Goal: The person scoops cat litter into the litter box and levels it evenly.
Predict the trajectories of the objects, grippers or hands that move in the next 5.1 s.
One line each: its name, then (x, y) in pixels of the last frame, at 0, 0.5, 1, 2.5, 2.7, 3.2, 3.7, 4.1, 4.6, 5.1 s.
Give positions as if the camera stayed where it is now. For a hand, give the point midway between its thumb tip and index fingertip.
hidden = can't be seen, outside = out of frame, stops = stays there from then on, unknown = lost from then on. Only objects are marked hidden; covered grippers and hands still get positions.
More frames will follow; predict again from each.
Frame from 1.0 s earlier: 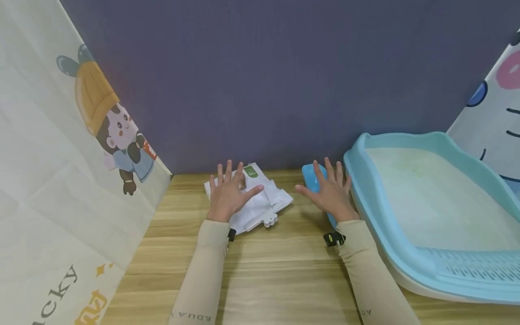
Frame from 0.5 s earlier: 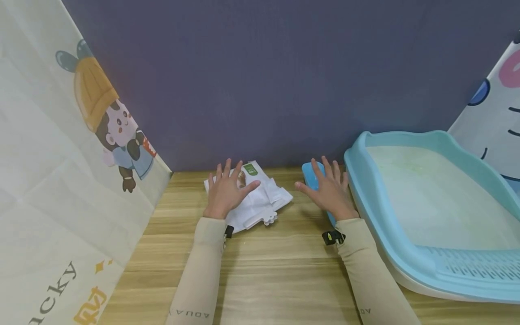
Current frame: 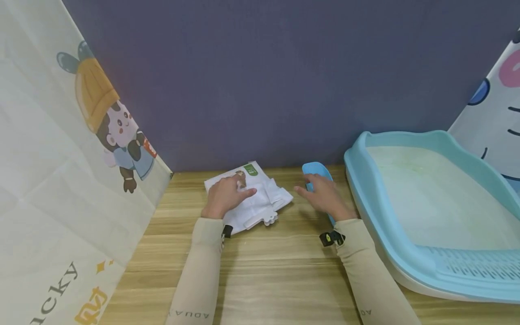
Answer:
left hand: (252, 187) (245, 188) (240, 187) (241, 202) stops
right hand: (301, 183) (291, 205) (283, 218) (277, 222) stops

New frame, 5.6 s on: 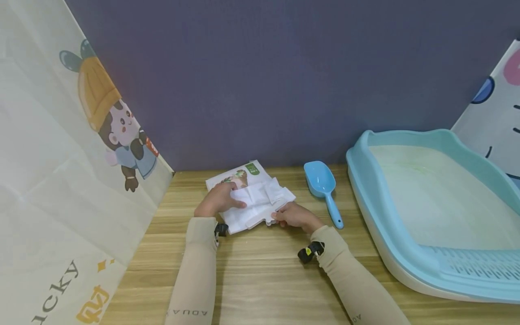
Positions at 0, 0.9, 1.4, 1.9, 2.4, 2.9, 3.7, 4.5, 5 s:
white bag sealing clip: (271, 215) (271, 215) (271, 215) (271, 215) (272, 214) (273, 216) (277, 226) (300, 193) (302, 200)
right hand: (278, 221) (277, 222) (278, 223) (279, 224) (279, 223) (282, 225) (290, 229) (308, 194) (311, 192)

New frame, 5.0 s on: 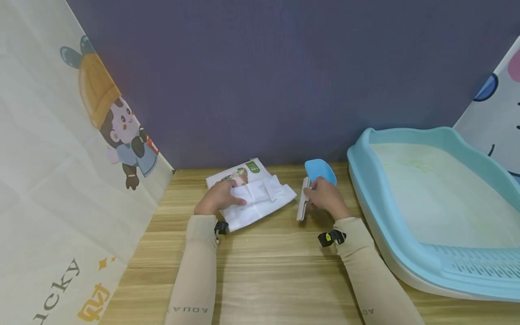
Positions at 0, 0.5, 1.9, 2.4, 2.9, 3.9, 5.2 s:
right hand: (312, 191) (312, 193) (305, 198) (303, 197) (301, 195) (336, 188) (323, 193)

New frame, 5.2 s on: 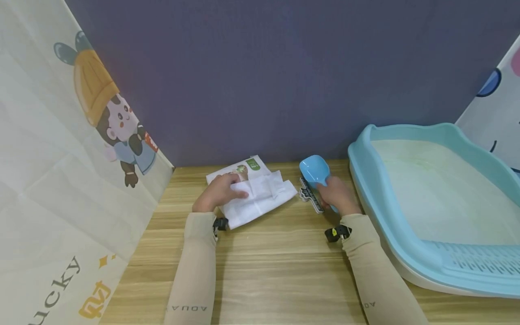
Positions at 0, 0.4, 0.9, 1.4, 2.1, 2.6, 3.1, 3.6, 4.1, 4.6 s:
white cat litter bag: (250, 190) (251, 190) (250, 192) (252, 194) (253, 198) (256, 204) stops
blue plastic scoop: (317, 175) (314, 169) (309, 164) (304, 162) (299, 165) (298, 165) (298, 165) (297, 165) (290, 168) (285, 175)
left hand: (244, 194) (249, 192) (260, 201) (271, 223) (255, 215) (262, 224) (265, 225) (267, 228) (266, 222) (263, 214)
right hand: (324, 190) (323, 185) (320, 182) (318, 180) (315, 180) (314, 181) (314, 181) (312, 181) (308, 185) (304, 187)

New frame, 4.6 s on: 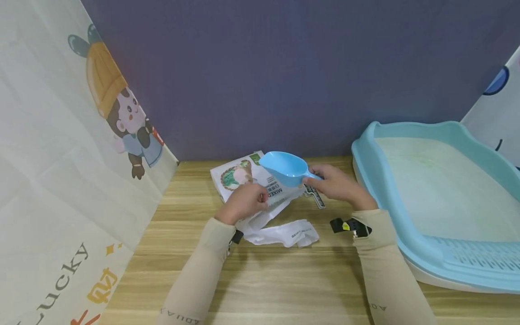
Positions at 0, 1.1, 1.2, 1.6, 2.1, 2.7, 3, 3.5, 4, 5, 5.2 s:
blue plastic scoop: (288, 170) (295, 201) (294, 201) (291, 200) (294, 208) (293, 200) (294, 202) (294, 211) (284, 208) (282, 202) (283, 201)
left hand: (267, 207) (261, 190) (261, 189) (262, 187) (263, 188) (270, 193) (261, 202) (265, 204) (264, 200) (263, 191) (263, 191)
right hand: (307, 182) (321, 204) (321, 204) (318, 204) (318, 213) (317, 205) (320, 205) (319, 217) (307, 217) (301, 209) (301, 209)

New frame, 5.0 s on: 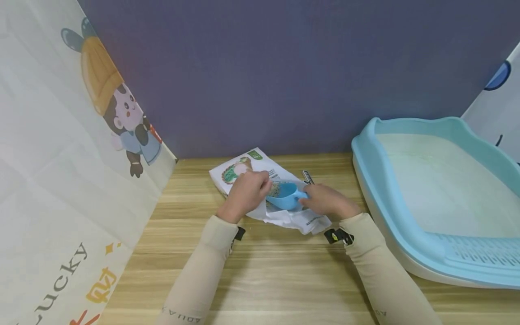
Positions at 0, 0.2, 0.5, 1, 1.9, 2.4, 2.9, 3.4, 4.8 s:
blue plastic scoop: (286, 195) (287, 195) (284, 194) (284, 195) (285, 196) (290, 189) (298, 188) (308, 184) (324, 156)
right hand: (305, 202) (305, 202) (302, 204) (305, 211) (308, 207) (313, 198) (328, 195) (340, 195) (354, 176)

